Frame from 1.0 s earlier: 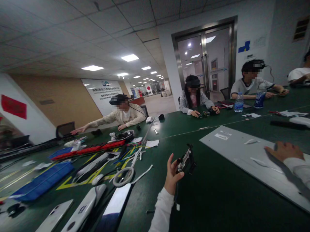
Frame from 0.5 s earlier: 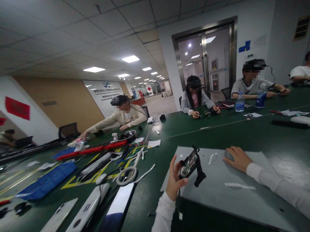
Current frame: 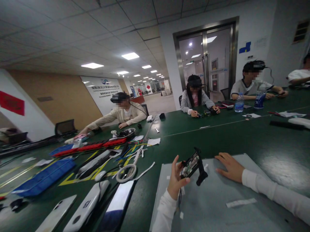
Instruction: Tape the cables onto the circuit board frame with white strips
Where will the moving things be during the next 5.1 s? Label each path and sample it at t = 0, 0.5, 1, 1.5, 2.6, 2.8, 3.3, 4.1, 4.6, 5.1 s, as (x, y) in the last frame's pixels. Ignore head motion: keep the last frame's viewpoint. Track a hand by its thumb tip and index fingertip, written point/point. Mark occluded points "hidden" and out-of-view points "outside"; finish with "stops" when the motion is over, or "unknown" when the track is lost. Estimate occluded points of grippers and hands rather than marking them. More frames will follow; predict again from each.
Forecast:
circuit board in black frame with cables: (192, 166) (195, 166) (196, 166) (199, 170) (212, 182) (214, 181) (214, 187) stops
white tape strip: (206, 168) (207, 163) (208, 158) (216, 149) (249, 180) (232, 164) (214, 169) (176, 160) (169, 168) (169, 169)
white tape strip: (241, 203) (241, 203) (241, 203) (241, 203) (262, 159) (259, 155) (232, 170) (227, 177) stops
left hand: (188, 180)/(178, 157) (191, 177)/(181, 156) (192, 177)/(182, 156) (196, 182)/(184, 157) (210, 199)/(199, 163) (210, 201)/(201, 165) (211, 183)/(209, 173) (176, 170)/(175, 167) (164, 180)/(165, 174) (164, 181)/(166, 174)
right hand: (218, 170)/(215, 158) (207, 165)/(203, 162) (207, 162)/(207, 162) (217, 149)/(215, 151) (254, 170)/(256, 185) (247, 159)/(236, 170) (233, 164)/(219, 165) (226, 174)/(216, 176) (226, 176)/(219, 179) (227, 177)/(220, 182)

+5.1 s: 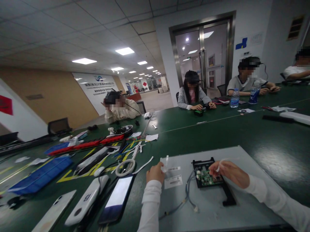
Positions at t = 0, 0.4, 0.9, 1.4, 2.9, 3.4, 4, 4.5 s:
white tape strip: (221, 162) (220, 163) (220, 164) (219, 165) (208, 169) (207, 171) (207, 167) (202, 171)
left hand: (162, 173)/(164, 167) (163, 173)/(162, 167) (161, 171)/(164, 172) (160, 172)/(162, 172) (200, 174)/(201, 175) (205, 181)/(207, 183) (200, 172)/(198, 174) unknown
right hand: (220, 166)/(214, 170) (220, 166)/(212, 170) (220, 167)/(213, 172) (218, 167)/(212, 171) (218, 170)/(213, 163) (219, 164)/(213, 162) (219, 166)/(217, 164) (216, 175)/(211, 176)

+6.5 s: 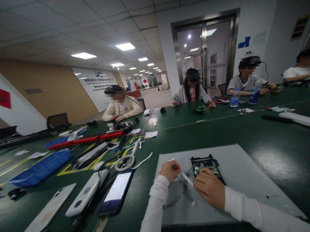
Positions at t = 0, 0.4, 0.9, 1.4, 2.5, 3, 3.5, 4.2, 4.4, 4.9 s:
left hand: (179, 171)/(180, 169) (179, 172)/(181, 170) (180, 173)/(181, 170) (180, 172)/(181, 170) (179, 173)/(181, 171) (179, 172)/(181, 171) (183, 176)/(182, 170) (168, 166)/(170, 161) stops
right hand: (197, 187)/(197, 190) (196, 188)/(197, 191) (197, 189)/(197, 192) (196, 194)/(195, 192) (198, 197)/(198, 198) (198, 198)/(195, 196) (198, 202)/(191, 192) (199, 200)/(194, 195) stops

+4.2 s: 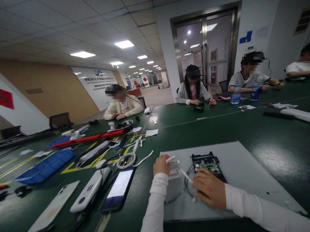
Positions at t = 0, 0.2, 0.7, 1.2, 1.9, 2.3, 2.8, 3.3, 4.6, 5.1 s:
white tape strip: (170, 159) (171, 159) (172, 158) (174, 154) (195, 158) (193, 155) stops
white tape strip: (186, 175) (186, 175) (186, 176) (187, 176) (192, 183) stops
left hand: (168, 163)/(170, 158) (168, 164)/(169, 158) (168, 162)/(170, 159) (171, 159)/(173, 155) (192, 164)/(195, 160) (187, 163)/(191, 157) (185, 165)/(189, 162) (186, 165)/(191, 163) stops
right hand: (198, 196)/(194, 191) (198, 195)/(193, 191) (199, 196)/(193, 192) (199, 194)/(193, 190) (202, 169)/(196, 160) (203, 156)/(198, 151) (204, 155)/(200, 152) (204, 157)/(199, 153) (204, 157)/(199, 151) (202, 159)/(198, 152)

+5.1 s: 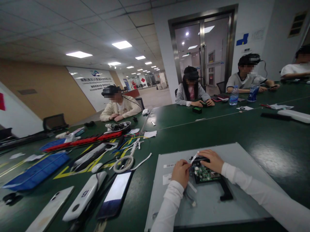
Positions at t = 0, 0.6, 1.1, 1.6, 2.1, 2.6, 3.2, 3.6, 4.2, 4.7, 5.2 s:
left hand: (187, 169)/(193, 166) (187, 169)/(193, 166) (187, 169)/(193, 166) (187, 169)/(193, 166) (187, 169)/(193, 166) (187, 169)/(193, 166) (187, 169)/(193, 166) (186, 170)/(193, 166) (185, 170)/(192, 169) (186, 169)/(190, 168) (203, 191)/(191, 160)

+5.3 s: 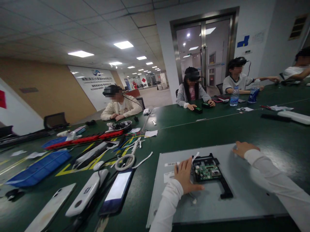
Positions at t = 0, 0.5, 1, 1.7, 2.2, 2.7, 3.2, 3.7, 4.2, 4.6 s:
grey metal panel: (217, 186) (215, 184) (205, 179) stops
circuit board in black frame with cables: (207, 170) (201, 168) (197, 165) stops
white tape strip: (144, 161) (144, 161) (144, 161) (149, 157) (150, 159) (180, 160) (206, 164) (208, 170) (212, 171) (215, 173)
right hand: (233, 149)/(237, 148) (229, 149)/(233, 145) (223, 148)/(225, 142) (223, 149)/(224, 143) (223, 149)/(224, 143) (216, 153)/(212, 148) (214, 167)/(212, 165) (218, 163)/(219, 164) (220, 165)/(222, 166) (221, 167)/(225, 168)

